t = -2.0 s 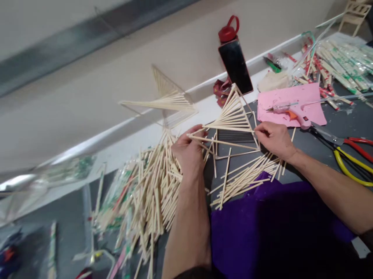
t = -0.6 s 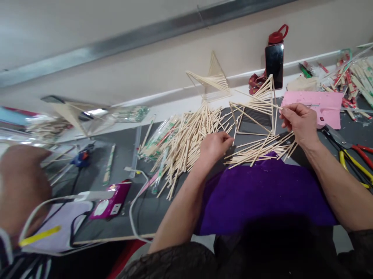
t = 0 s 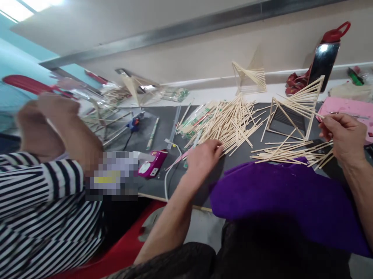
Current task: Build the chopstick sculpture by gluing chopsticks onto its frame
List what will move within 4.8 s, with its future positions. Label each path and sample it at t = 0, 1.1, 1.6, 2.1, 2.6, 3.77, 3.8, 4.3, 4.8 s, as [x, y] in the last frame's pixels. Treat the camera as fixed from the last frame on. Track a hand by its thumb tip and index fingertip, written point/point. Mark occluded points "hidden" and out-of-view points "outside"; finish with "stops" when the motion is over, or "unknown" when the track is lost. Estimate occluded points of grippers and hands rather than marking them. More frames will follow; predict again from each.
bare wooden chopstick: [303, 109] [294, 106] [298, 109] [301, 111] [297, 108] [302, 101] [303, 101] [310, 105] [310, 105]
chopsticks in green-printed clear wrapper: [187, 163] [187, 163] [187, 163] hidden hidden [231, 233] stops
left hand: [149, 150]/[149, 151] [147, 148]/[147, 150] [168, 156]/[167, 158] [142, 145]/[139, 148] unknown

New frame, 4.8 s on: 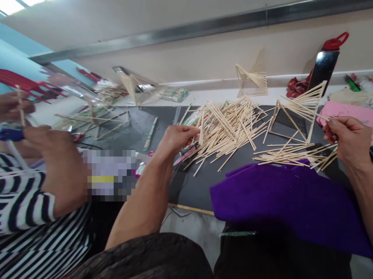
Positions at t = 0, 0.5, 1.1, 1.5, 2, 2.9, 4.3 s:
bare wooden chopstick: [309, 110] [305, 110] [303, 111] [305, 111] [310, 113] [313, 112] [349, 132]

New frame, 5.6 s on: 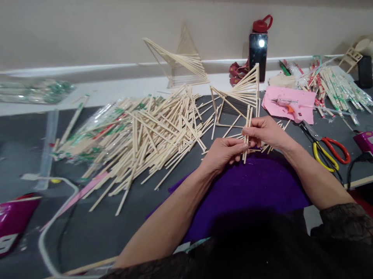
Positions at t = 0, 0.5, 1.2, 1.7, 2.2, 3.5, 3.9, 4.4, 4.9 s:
bare wooden chopstick: [249, 133] [224, 113] [242, 121] [263, 136] [262, 143] hidden hidden hidden hidden
bare wooden chopstick: [246, 132] [220, 113] [238, 121] [260, 138] [259, 145] [217, 131] [227, 146] [225, 164] [217, 134]
left hand: [177, 148]/[177, 150] [160, 132]/[158, 134] [165, 137]/[163, 144] [174, 149]/[170, 161] [175, 153]/[170, 163] [158, 122]/[158, 124] [168, 137]/[173, 135] [171, 139]/[178, 134] [161, 125]/[161, 123]
right hand: [166, 134]/[172, 140] [162, 152]/[158, 146] [164, 155]/[163, 152] [178, 123]/[177, 107] [179, 123]/[176, 122] [171, 124]/[168, 129] [172, 135]/[167, 140] [177, 127]/[174, 129] [170, 128]/[168, 129]

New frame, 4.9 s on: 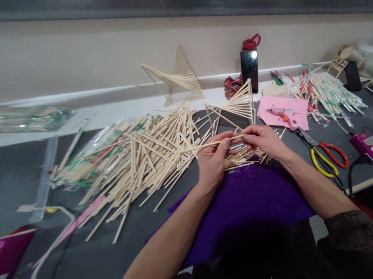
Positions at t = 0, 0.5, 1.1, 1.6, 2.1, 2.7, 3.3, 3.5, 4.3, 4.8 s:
bare wooden chopstick: [213, 143] [215, 142] [214, 129] [224, 122] [209, 128] [205, 130] [205, 133] [205, 134] [205, 136] [204, 133]
left hand: [157, 140]/[157, 137] [158, 141]/[160, 142] [158, 125]/[159, 126] [126, 119]/[119, 107] [134, 117]/[130, 109] [133, 117]/[133, 113] unknown
right hand: [166, 140]/[165, 142] [196, 111]/[190, 106] [168, 132]/[168, 133] [184, 118]/[182, 119] [177, 124]/[174, 125] [175, 125]/[172, 127] [176, 128]/[173, 126] [176, 127]/[174, 126] [173, 127]/[171, 129] [172, 129]/[170, 131]

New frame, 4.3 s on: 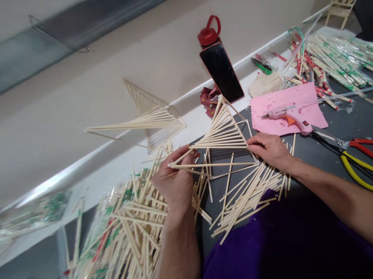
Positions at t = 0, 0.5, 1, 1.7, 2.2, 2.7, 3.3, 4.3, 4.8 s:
left hand: [120, 153]/[115, 149] [110, 157]/[106, 153] [112, 157]/[106, 153] [120, 153]/[115, 149] stops
right hand: [173, 149]/[172, 152] [172, 157]/[171, 160] stops

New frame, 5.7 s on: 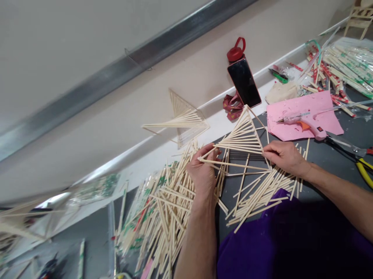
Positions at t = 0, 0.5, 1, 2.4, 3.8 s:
bare wooden chopstick: [238, 150] [238, 153] [237, 150] [284, 156] [275, 156]
left hand: [144, 150]/[140, 147] [145, 149]/[140, 147] [143, 149]/[140, 147] [190, 221]/[193, 209] [103, 221]/[99, 215]
right hand: [189, 155]/[188, 159] [189, 154]/[187, 158] [189, 152]/[190, 159] [221, 168]/[224, 165] [202, 165]/[204, 163]

